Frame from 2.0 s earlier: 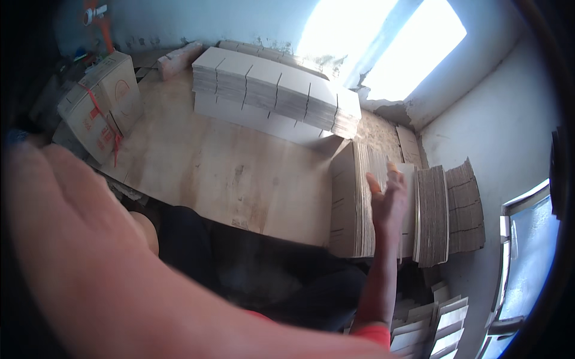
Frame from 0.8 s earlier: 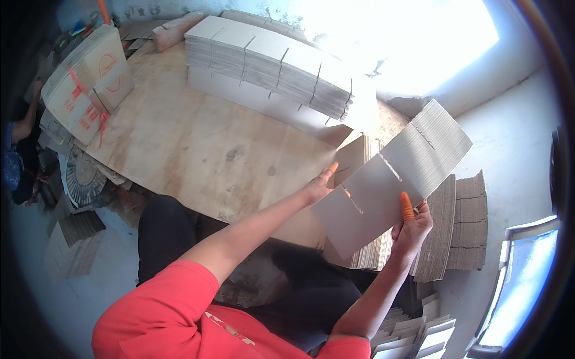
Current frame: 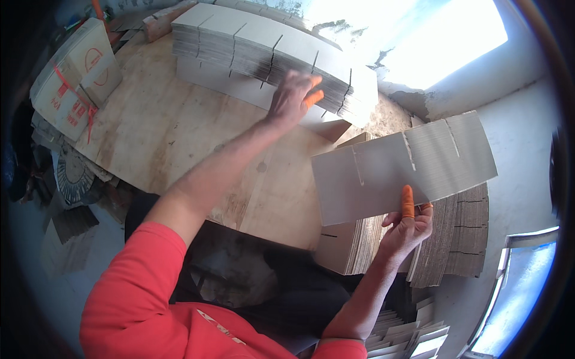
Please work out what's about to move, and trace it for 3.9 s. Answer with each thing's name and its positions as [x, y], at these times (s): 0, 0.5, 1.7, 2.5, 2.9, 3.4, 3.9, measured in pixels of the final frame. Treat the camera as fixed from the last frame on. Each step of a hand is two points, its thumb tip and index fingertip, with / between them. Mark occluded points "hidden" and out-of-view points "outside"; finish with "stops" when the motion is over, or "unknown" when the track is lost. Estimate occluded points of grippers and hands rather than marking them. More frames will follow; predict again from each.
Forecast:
short slotted cardboard divider: [404, 171] [366, 146] [364, 170] [351, 174] [337, 165] [286, 155] [338, 125]
long slotted cardboard strip: [274, 38] [267, 36] [231, 110] [228, 126] [225, 131] [224, 152] [246, 165]
left hand: [322, 99]/[318, 81] [321, 74]/[316, 72] [303, 130]/[318, 122] [292, 158]/[310, 149] [288, 164]/[303, 157] [299, 195]/[307, 177] [317, 77]/[316, 74]
right hand: [409, 190]/[411, 192] [386, 175]/[387, 176] [385, 172]/[388, 177] [378, 168]/[381, 173] [376, 167]/[379, 171] [365, 163]/[367, 169] [359, 166]/[361, 168]

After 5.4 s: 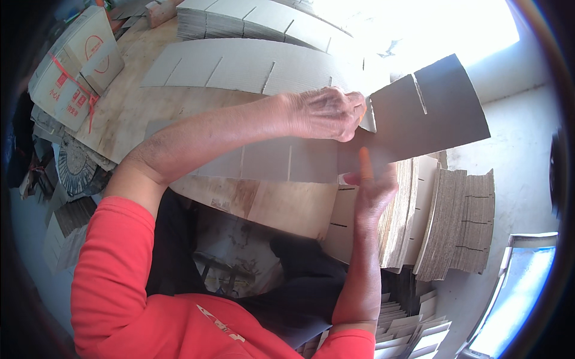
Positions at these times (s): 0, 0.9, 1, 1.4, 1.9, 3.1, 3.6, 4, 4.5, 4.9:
short slotted cardboard divider: [388, 127] [376, 133] [375, 133] [375, 131] [373, 128] [310, 181] stops
long slotted cardboard strip: [252, 162] [265, 184] [267, 183] [262, 184] [253, 186] [219, 185] [210, 190] [210, 190] [213, 187] [217, 190]
long slotted cardboard strip: [256, 67] [266, 145] [265, 144] [262, 146] [254, 154] [210, 140] stops
long slotted cardboard strip: [274, 16] [277, 20] [277, 23] [272, 22] [252, 45] [233, 94] stops
left hand: [330, 109]/[337, 105] [332, 64]/[327, 53] [327, 65]/[324, 60] [341, 62]/[349, 56] [341, 80]/[345, 78] [220, 178]/[221, 156] [238, 162]/[232, 150] [256, 147]/[254, 136] [216, 179]/[209, 170] [213, 182]/[203, 177]
right hand: [367, 155]/[373, 152] [374, 157]/[376, 159] [374, 156]/[376, 158] [376, 155]/[374, 156] [368, 155]/[371, 161] [371, 208]/[386, 210] [366, 199]/[380, 208] [369, 201]/[378, 203] [367, 195]/[377, 199] [388, 197]/[391, 205]

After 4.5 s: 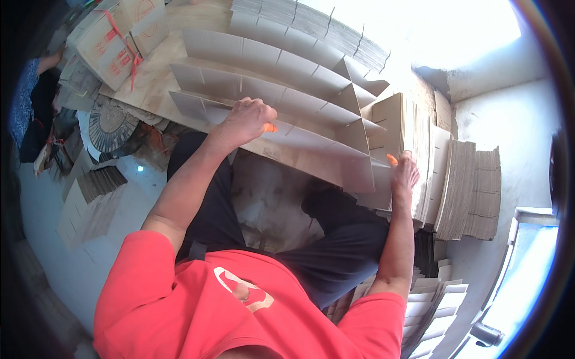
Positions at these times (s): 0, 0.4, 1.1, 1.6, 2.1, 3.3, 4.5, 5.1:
long slotted cardboard strip: [271, 135] [274, 137] [285, 147] [286, 147] [291, 143] [264, 136] [245, 124] [238, 121]
long slotted cardboard strip: [286, 65] [286, 65] [286, 65] [286, 65] [286, 65] [257, 55] [265, 58] [265, 58]
short slotted cardboard divider: [386, 145] [400, 149] [355, 113] [326, 104] [317, 101] [304, 96] [307, 101] [308, 103]
left hand: [273, 128]/[267, 121] [270, 132]/[261, 126] [286, 134]/[283, 131] [288, 135]/[282, 134] [289, 134]/[283, 133] [294, 60]/[299, 61] [301, 133]/[295, 131] [297, 134]/[290, 132]
right hand: [395, 155]/[403, 160] [413, 156]/[415, 163] [409, 127]/[417, 118] [375, 114]/[378, 100] [369, 116]/[371, 110] [350, 116]/[352, 116] [340, 146]/[347, 120] [344, 152]/[356, 120]

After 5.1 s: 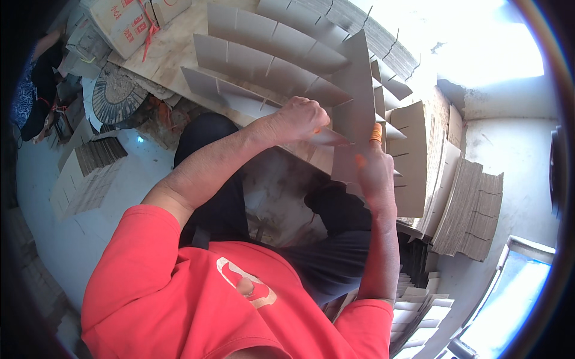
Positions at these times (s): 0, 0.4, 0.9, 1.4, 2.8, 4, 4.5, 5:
long slotted cardboard strip: [256, 107] [258, 107] [257, 106] [257, 105] [292, 114] stops
long slotted cardboard strip: [283, 75] [283, 75] [283, 75] [283, 75] [283, 75] [274, 67] [272, 71] [286, 68]
long slotted cardboard strip: [296, 46] [296, 46] [296, 46] [296, 46] [294, 38] [298, 42] [298, 42] [280, 32]
short slotted cardboard divider: [358, 109] [354, 114] [353, 112] [356, 111] [352, 111] [350, 111] [348, 110] [343, 111]
left hand: [316, 129]/[310, 126] [317, 129]/[310, 126] [316, 129]/[311, 126] [317, 127]/[311, 126] [337, 56]/[338, 56] [323, 88]/[325, 85] [323, 90]/[320, 88] [329, 61]/[330, 52]
right hand: [363, 155]/[379, 125] [357, 146]/[371, 125] [359, 156]/[372, 126] [357, 159]/[375, 126] [359, 133]/[367, 115] [362, 126]/[364, 113] [355, 128]/[356, 129] [356, 98]/[365, 84]

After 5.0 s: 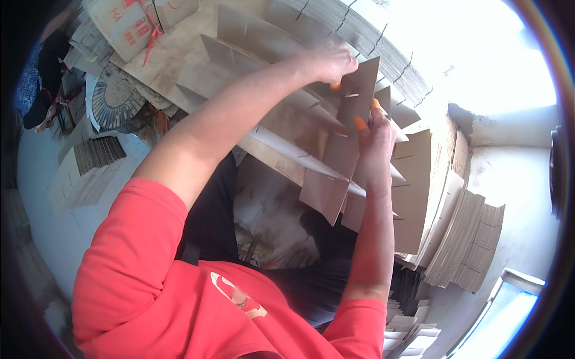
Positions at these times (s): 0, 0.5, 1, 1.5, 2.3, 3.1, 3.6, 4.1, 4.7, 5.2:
long slotted cardboard strip: [280, 146] [280, 146] [280, 146] [280, 146] [287, 151] [243, 113] [244, 109] [247, 111] [287, 151] [283, 135]
long slotted cardboard strip: [287, 47] [286, 54] [304, 58] stops
short slotted cardboard divider: [346, 139] [348, 141] [342, 148] stops
short slotted cardboard divider: [411, 188] [411, 188] [411, 188] [405, 191] [382, 144] [336, 121] [322, 118] [317, 119] [309, 127] [309, 127]
short slotted cardboard divider: hidden hidden hidden hidden hidden [389, 182] [389, 182] [389, 182] [389, 182] [406, 189]
left hand: [337, 82]/[338, 72] [331, 74]/[333, 75] [343, 86]/[357, 72] [346, 153]/[360, 121] [283, 137]/[284, 131] [287, 132]/[283, 134] [297, 134]/[289, 134] [295, 136]/[289, 135] [296, 147]/[306, 130] [272, 129]/[274, 100]
right hand: [361, 125]/[372, 110] [364, 123]/[375, 102] [392, 119]/[404, 115] [412, 203]/[429, 204] [401, 156]/[432, 134] [360, 124]/[384, 96] [335, 113]/[347, 91] [343, 122]/[347, 119] [379, 135]/[386, 131] [406, 198]/[418, 200]

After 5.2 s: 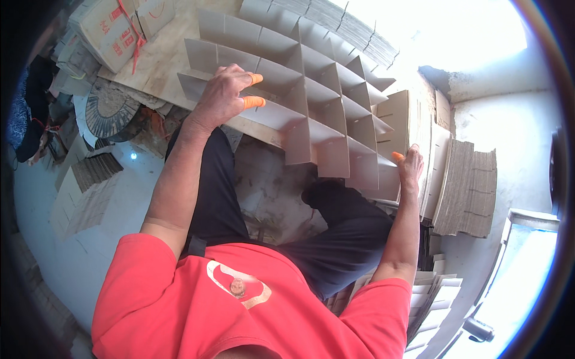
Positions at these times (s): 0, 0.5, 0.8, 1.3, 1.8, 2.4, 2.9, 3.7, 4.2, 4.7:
long slotted cardboard strip: [273, 115] [273, 115] [273, 115] [257, 114] [257, 113] [262, 104] [274, 114] [282, 118] [282, 118] [229, 100]
short slotted cardboard divider: [394, 139] [421, 134] [393, 75] [255, 57] [252, 61] [252, 71] [243, 86] [258, 87] stops
short slotted cardboard divider: hidden [332, 121] [332, 121] [332, 121] [332, 121] [332, 121] [332, 121] [394, 139] [429, 137] [181, 50]
left hand: [262, 104]/[259, 79] [257, 105]/[252, 80] [244, 103]/[244, 89] [242, 98]/[242, 100] [245, 97]/[245, 98] [248, 94]/[249, 95] [249, 96]/[249, 95] [249, 96]/[240, 75] [238, 94]/[229, 70] [211, 88]/[210, 77]
right hand: [398, 153]/[409, 154] [434, 147]/[432, 151] [425, 94]/[432, 86] [309, 48]/[319, 36] [294, 48]/[305, 32] [282, 65]/[286, 64] [266, 90]/[274, 90] [397, 155]/[407, 159] [438, 149]/[438, 157] [292, 45]/[310, 18]

